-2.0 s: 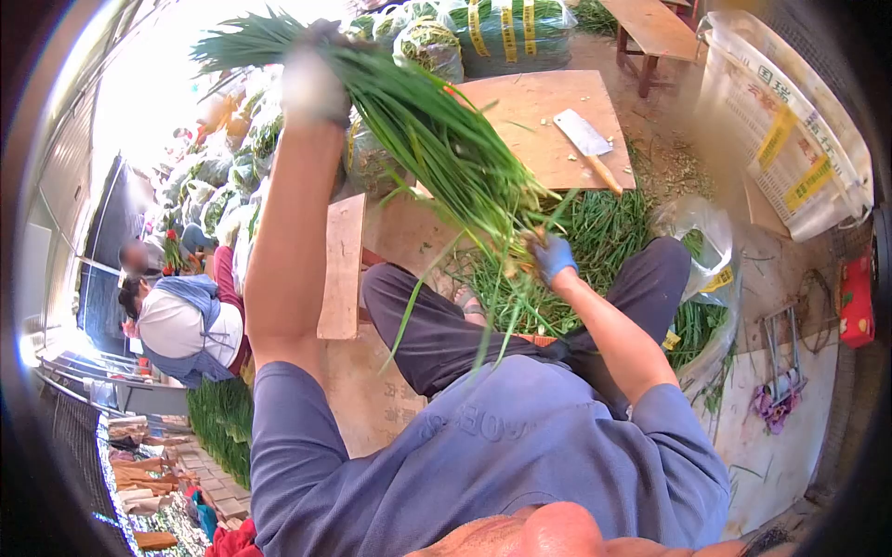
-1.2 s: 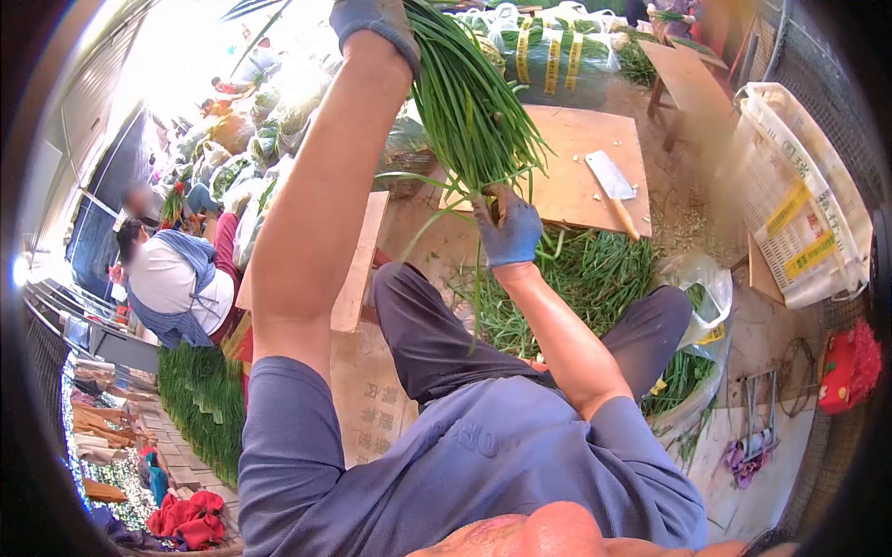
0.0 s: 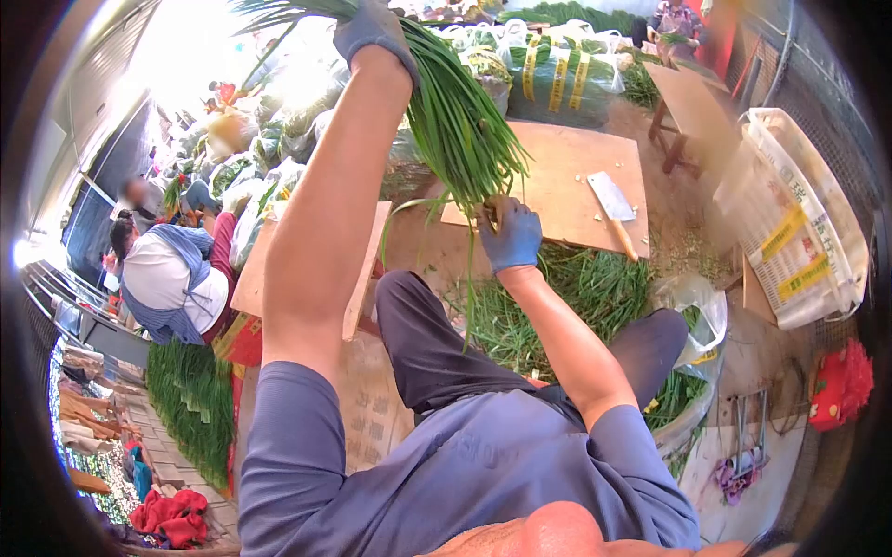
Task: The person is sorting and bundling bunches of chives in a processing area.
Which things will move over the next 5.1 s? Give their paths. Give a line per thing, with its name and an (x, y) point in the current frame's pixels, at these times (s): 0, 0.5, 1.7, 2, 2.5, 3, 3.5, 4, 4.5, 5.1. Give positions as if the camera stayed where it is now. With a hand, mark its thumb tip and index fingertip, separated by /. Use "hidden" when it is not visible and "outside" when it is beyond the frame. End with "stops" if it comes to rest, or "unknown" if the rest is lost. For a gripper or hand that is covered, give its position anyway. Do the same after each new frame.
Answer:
bunch of green chives: (446, 97) (438, 96) (463, 105) (435, 136) (458, 147) (463, 149) (440, 154) (462, 163) (444, 168) (473, 180)
left hand: outside/(385, 2) outside outside outside (339, 5)/(370, 4) (365, 24)/(385, 26) (340, 47)/(357, 56) (374, 48)/(371, 69) (370, 69)/(379, 85) (386, 78)/(399, 92)
right hand: (479, 210)/(492, 203) (488, 293)/(502, 264) (488, 255)/(495, 236) (537, 342)/(544, 323) (590, 253)/(581, 262) (521, 213)/(510, 216) (552, 323)/(558, 313) (543, 237)/(547, 225) (631, 217)/(621, 217) (539, 194)/(532, 197)

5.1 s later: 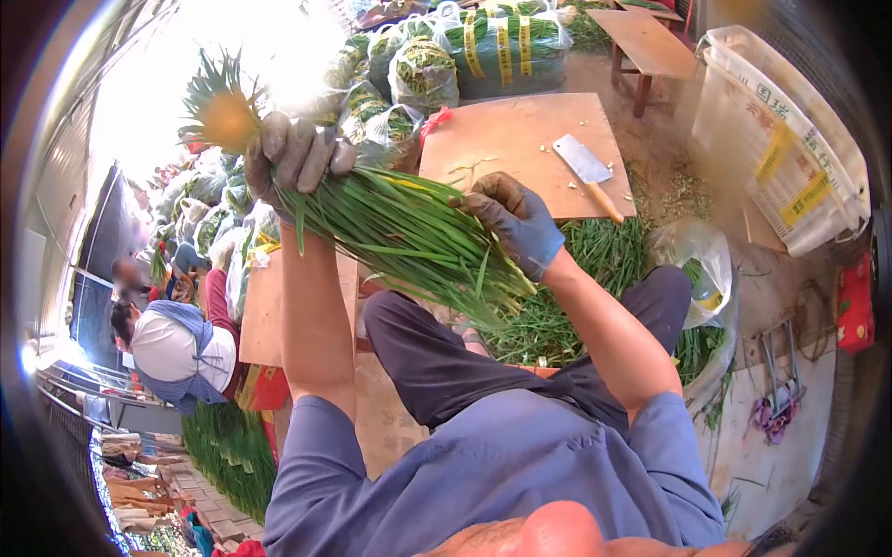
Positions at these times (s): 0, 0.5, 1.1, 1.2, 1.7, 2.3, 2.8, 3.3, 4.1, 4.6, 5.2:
bunch of green chives: (376, 216) (343, 197) (348, 187) (349, 186) (382, 187) (396, 202) (417, 213) (412, 217) (411, 197) (415, 200) (428, 201)
left hand: (250, 143)/(264, 155) (204, 153)/(219, 166) (262, 102)/(276, 129) (272, 100)/(288, 125) (325, 95)/(344, 118) (317, 129)/(335, 149) (331, 148)/(351, 164) (321, 151)/(343, 167) (369, 106)/(390, 122) (372, 113)/(394, 122) (376, 111)/(392, 115)
right hand: (471, 198)/(467, 200) (601, 222)/(599, 225) (466, 233)/(459, 196) (452, 232)/(437, 200) (441, 181)/(447, 163) (515, 209)/(505, 181) (467, 232)/(469, 217) (545, 198)/(539, 197) (458, 217)/(448, 194) (486, 227)/(498, 216) (693, 179)/(676, 213)

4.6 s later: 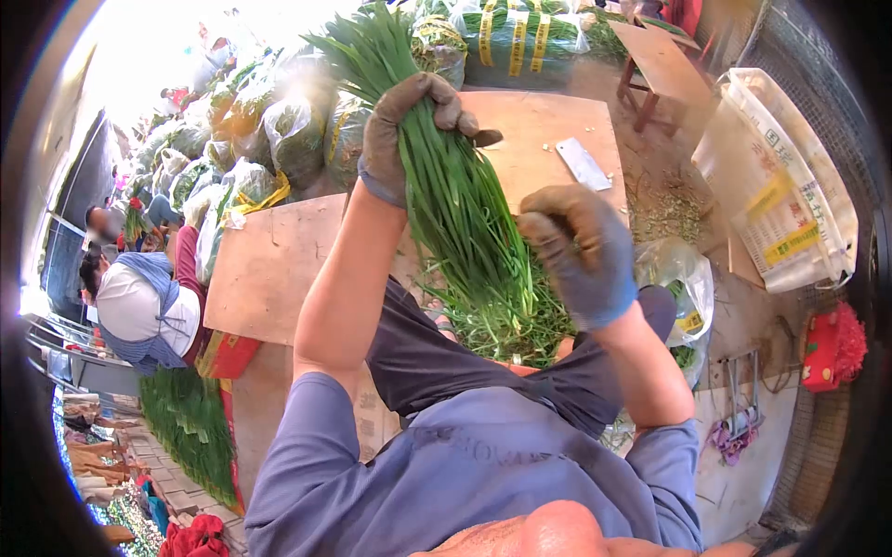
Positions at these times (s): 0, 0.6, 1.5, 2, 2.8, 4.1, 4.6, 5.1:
bunch of green chives: (443, 181) (449, 184) (443, 155) (425, 151) (437, 187) hidden hidden (445, 133)
left hand: (413, 78)/(438, 92) (412, 77)/(428, 85) (350, 8)/(367, 13) (338, 26)/(353, 26) (391, 61)/(411, 70) unknown
right hand: (525, 225)/(537, 216) (730, 218)/(708, 246) (525, 277)/(539, 264) (548, 307)/(548, 314) (562, 80)/(561, 80) unknown

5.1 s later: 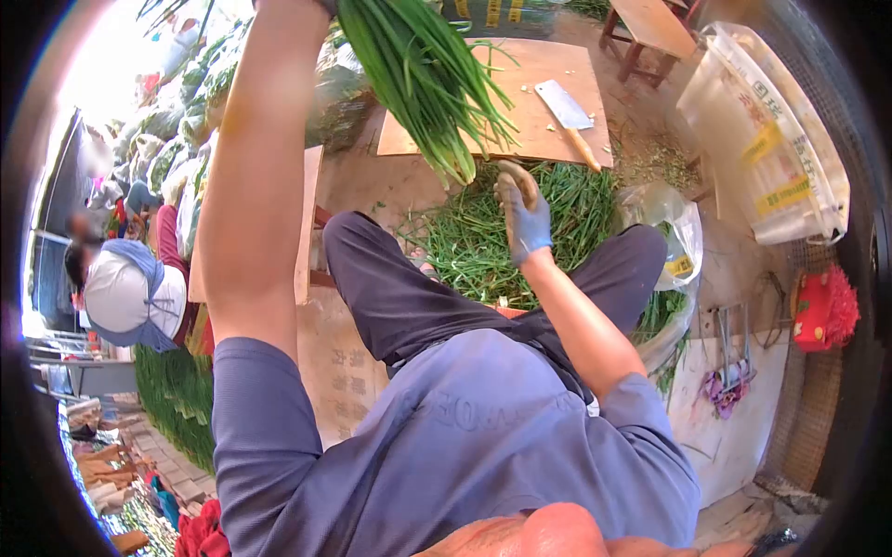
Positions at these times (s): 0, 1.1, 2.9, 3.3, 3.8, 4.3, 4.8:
bunch of green chives: (415, 63) (400, 52) hidden (400, 91) (381, 99) (398, 42) (425, 21)
right hand: (500, 179)/(500, 166) (494, 153)/(492, 144) unknown

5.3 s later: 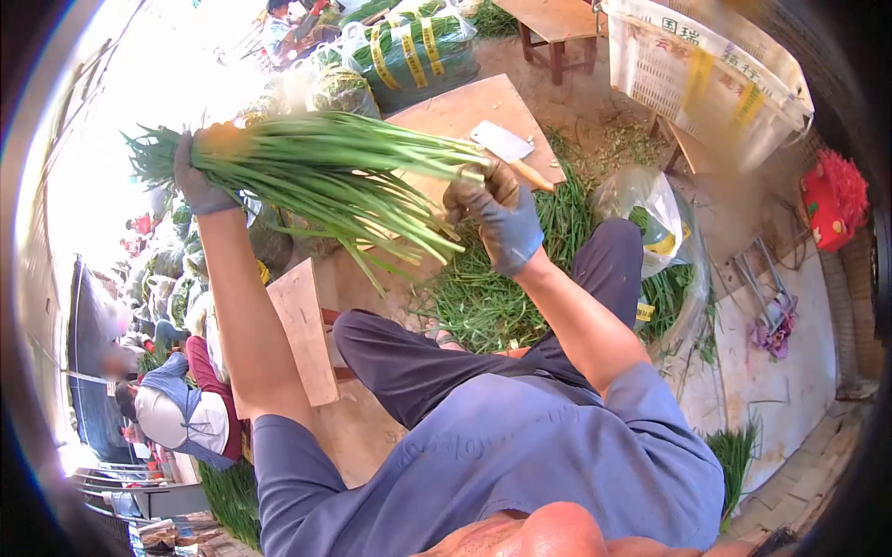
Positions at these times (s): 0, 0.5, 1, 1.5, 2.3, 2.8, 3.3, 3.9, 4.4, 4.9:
bunch of green chives: (318, 164) (326, 181) (317, 190) (316, 199) (284, 202) (267, 211) (295, 217) (286, 164) (414, 191) (411, 172)
left hand: (186, 136)/(208, 129) (196, 151)/(212, 153) (188, 170)/(208, 167) (198, 172)/(219, 163) (192, 182)/(213, 173) (187, 192)/(206, 183) (258, 159)/(268, 167) (271, 181)/(281, 188) (398, 122)/(400, 132) (375, 194)/(371, 198)
right hand: (460, 182)/(456, 176) (481, 208)/(475, 204) (488, 247)/(476, 246) (434, 230)/(441, 210) (390, 246)/(384, 252) (466, 279)/(478, 272) (462, 181)/(466, 165) (405, 232)/(392, 222) (499, 191)/(496, 190) (448, 178)/(463, 168)

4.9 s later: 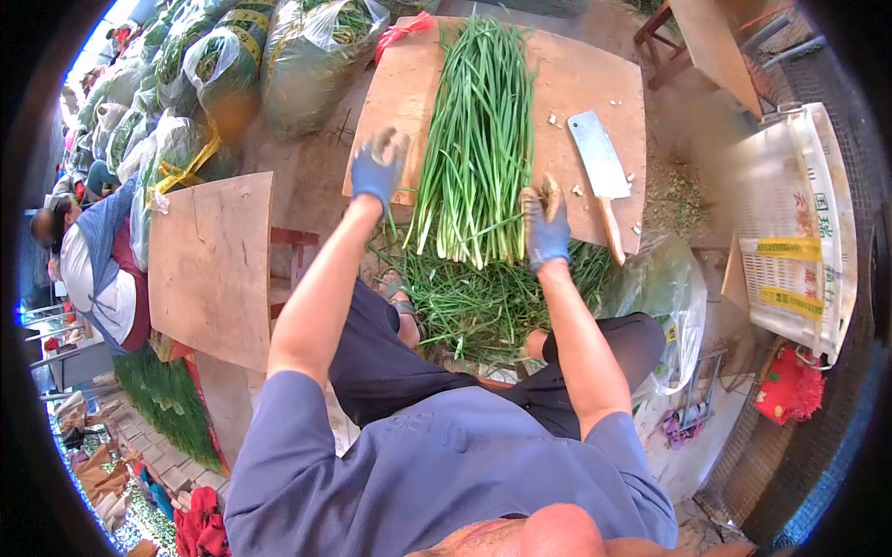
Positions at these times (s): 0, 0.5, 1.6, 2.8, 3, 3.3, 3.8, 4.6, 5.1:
single chive stalk: hidden hidden hidden hidden (515, 238) (503, 333) (531, 334) (428, 280) hidden
left hand: (404, 138)/(393, 132) (429, 178)/(405, 146) (485, 185)/(507, 157) (507, 200)/(527, 177) (508, 209)/(523, 183) (510, 207)/(524, 182) (529, 340)/(549, 345) (449, 288)/(471, 284) (483, 201)/(462, 208)
right hand: (529, 192)/(549, 177) (476, 174)/(484, 140) (514, 185)/(512, 186) (500, 252)/(499, 250) (493, 328)/(493, 324) (545, 400)/(536, 399) (637, 391)/(618, 389) (668, 318)/(658, 314) (526, 327)/(534, 309)

